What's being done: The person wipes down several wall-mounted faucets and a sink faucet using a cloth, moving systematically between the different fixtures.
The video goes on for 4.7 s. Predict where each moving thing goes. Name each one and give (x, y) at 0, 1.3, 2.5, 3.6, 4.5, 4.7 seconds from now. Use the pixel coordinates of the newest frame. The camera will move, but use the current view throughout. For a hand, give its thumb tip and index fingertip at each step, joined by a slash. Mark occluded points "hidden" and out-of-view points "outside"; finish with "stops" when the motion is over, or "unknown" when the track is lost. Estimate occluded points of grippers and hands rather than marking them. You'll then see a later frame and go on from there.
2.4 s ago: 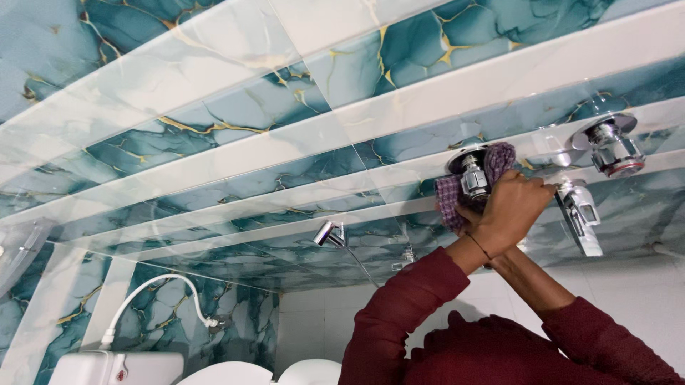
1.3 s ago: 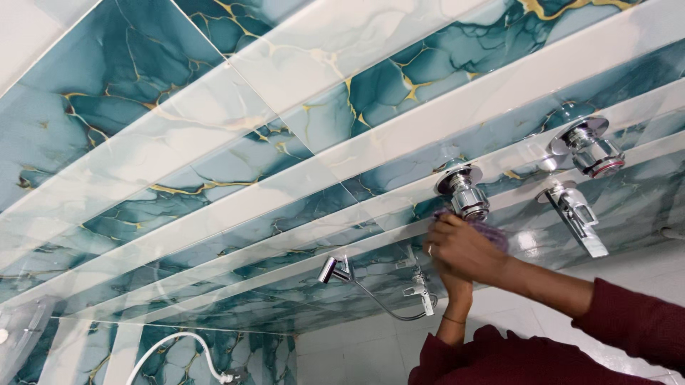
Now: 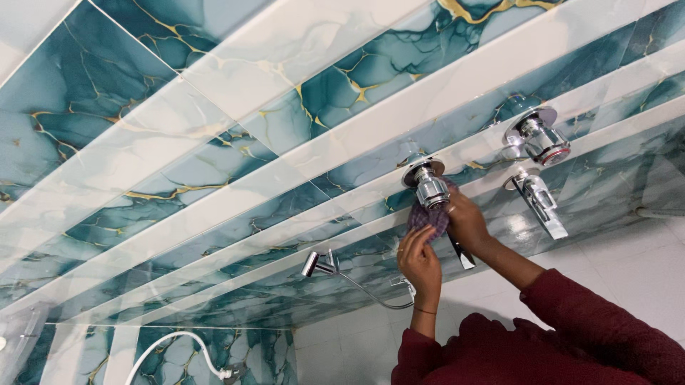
purple checkered cloth: (430, 216) (530, 123) (567, 180) (547, 166) (532, 200) (545, 226)
left hand: (424, 241)/(432, 230) (597, 142)/(616, 117) (607, 203)/(639, 186) (527, 194)/(553, 169) (512, 222)/(513, 184) (520, 254)/(517, 214)
right hand: (435, 217)/(434, 201) (553, 148)/(560, 135) (576, 180)/(576, 155) (551, 155)/(578, 126) (555, 213)/(545, 182) (560, 230)/(554, 205)

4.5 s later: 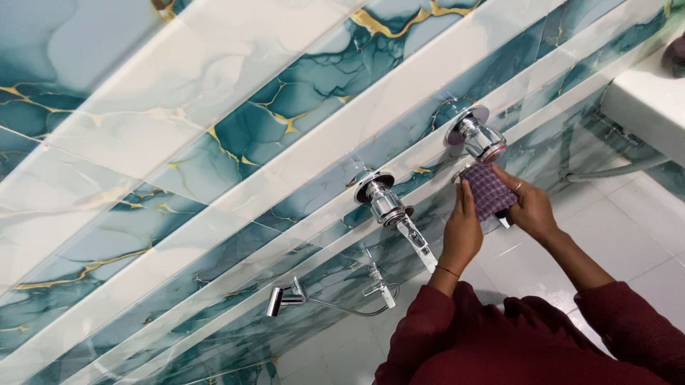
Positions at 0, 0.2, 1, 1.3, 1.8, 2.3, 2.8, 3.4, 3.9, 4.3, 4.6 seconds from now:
purple checkered cloth: (487, 190) (504, 214) (506, 221) (523, 223) (490, 176) (502, 197) (503, 200) (507, 215) (537, 217) (489, 173) (525, 219)
left hand: (472, 216)/(466, 179) (486, 246)/(476, 207) (491, 248)/(472, 210) (517, 262)/(509, 248) (486, 178)/(484, 177) (519, 204)/(536, 190) (497, 229)/(481, 193) (495, 235)/(482, 201) (525, 251)/(524, 220) (535, 181)/(549, 153) (543, 242)/(553, 213)
right hand: (510, 199)/(495, 170) (517, 215)/(508, 192) (522, 228)/(509, 206) (548, 218)/(518, 198) (497, 184)/(487, 170) (527, 213)/(520, 210) (522, 200)/(493, 192) (523, 207)/(494, 203) (554, 209)/(534, 200) (501, 176)/(497, 165) (527, 222)/(514, 205)

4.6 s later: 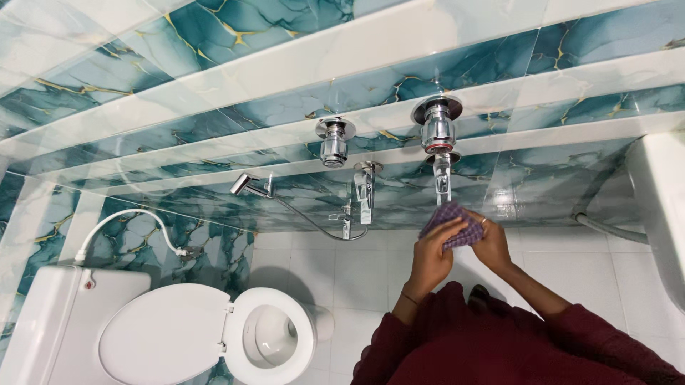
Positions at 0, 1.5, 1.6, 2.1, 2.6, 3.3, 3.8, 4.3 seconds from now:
purple checkered cloth: (453, 224) (435, 285) (412, 264) (356, 178) (355, 228) (240, 172) (243, 176) (250, 178)
left hand: (446, 246)/(466, 225) (419, 284)/(438, 275) (405, 263)/(418, 250) (351, 187)/(353, 165) (340, 236)/(348, 214) (234, 182)/(216, 164) (236, 189)/(219, 178) (247, 201)/(220, 190)
right hand: (462, 230)/(461, 211) (448, 268)/(443, 261) (423, 248)/(409, 244) (376, 193)/(367, 161) (364, 238)/(368, 206) (263, 186)/(232, 176) (268, 193)/(244, 185) (271, 197)/(248, 194)

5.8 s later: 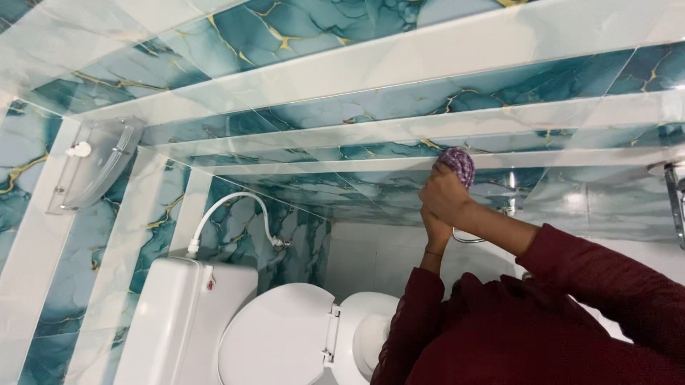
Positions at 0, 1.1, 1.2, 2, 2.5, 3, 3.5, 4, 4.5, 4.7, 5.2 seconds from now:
purple checkered cloth: (457, 167) (458, 204) (451, 183) (459, 198) (463, 162) (450, 161) (451, 174) (462, 206) (463, 208) (464, 217) (479, 181)
left hand: (446, 198)/(442, 190) (438, 227)/(441, 200) (431, 209)/(435, 180) (419, 195)/(440, 175) (437, 165)/(452, 149) (441, 177)/(427, 152) (445, 190)/(428, 166) (439, 211)/(439, 190) (442, 214)/(441, 190) (443, 229)/(435, 203) (474, 190)/(485, 164)
right hand: (435, 199)/(440, 198) (474, 207)/(450, 194) (466, 194)/(446, 174) (475, 207)/(460, 188) (492, 177)/(477, 153) (457, 189)/(461, 150) (471, 191)/(453, 168) (486, 215)/(462, 202) (490, 216)/(464, 203) (496, 226)/(470, 212) (461, 208)/(466, 197)

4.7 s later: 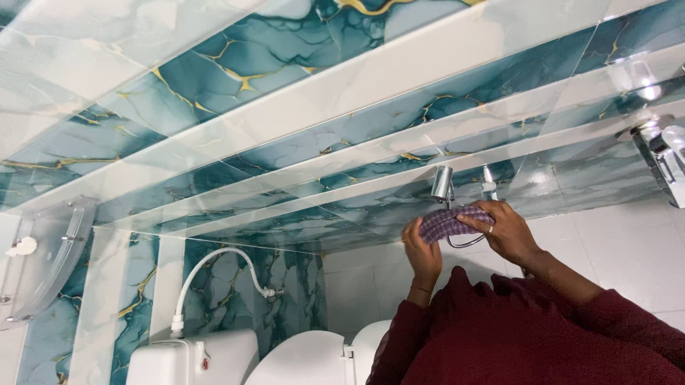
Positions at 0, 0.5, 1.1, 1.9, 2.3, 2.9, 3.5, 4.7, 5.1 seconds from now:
purple checkered cloth: (452, 222) (457, 184) (470, 207) (575, 176) (583, 208) (576, 214) (564, 209) (527, 176) (567, 252)
left hand: (434, 238)/(421, 215) (455, 196)/(459, 170) (454, 232)/(443, 192) (556, 202)/(553, 169) (551, 222)/(573, 203) (542, 230)/(548, 196) (534, 227)/(538, 194) (523, 166)/(535, 156) (556, 255)/(555, 238)
right hand: (485, 224)/(457, 216) (446, 213)/(449, 201) (488, 217)/(472, 184) (603, 173)/(597, 146) (610, 224)/(611, 190) (600, 219)/(591, 184) (587, 215)/(580, 177) (520, 195)/(527, 168) (590, 266)/(602, 248)

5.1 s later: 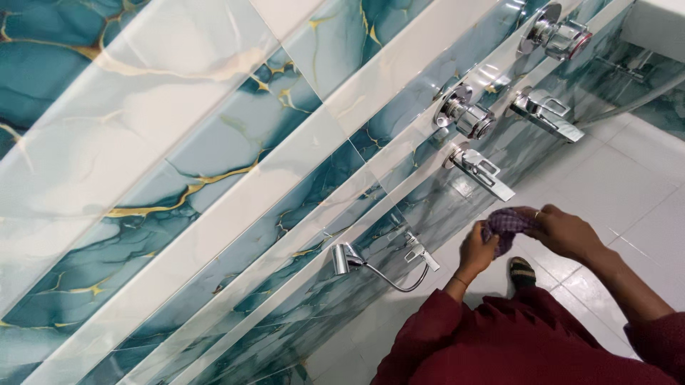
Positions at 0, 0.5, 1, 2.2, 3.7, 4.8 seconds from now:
purple checkered cloth: (504, 227) (499, 130) (480, 157) (566, 77) (610, 14) (584, 45)
left hand: (498, 233)/(489, 220) (486, 162)/(489, 139) (481, 159)/(479, 139) (546, 109)/(558, 67) (591, 56)/outside (577, 75)/(596, 20)
right hand: (525, 228)/(523, 212) (517, 135)/(506, 119) (489, 171)/(474, 156) (583, 81)/(566, 54) (637, 25)/outside (590, 60)/(584, 25)

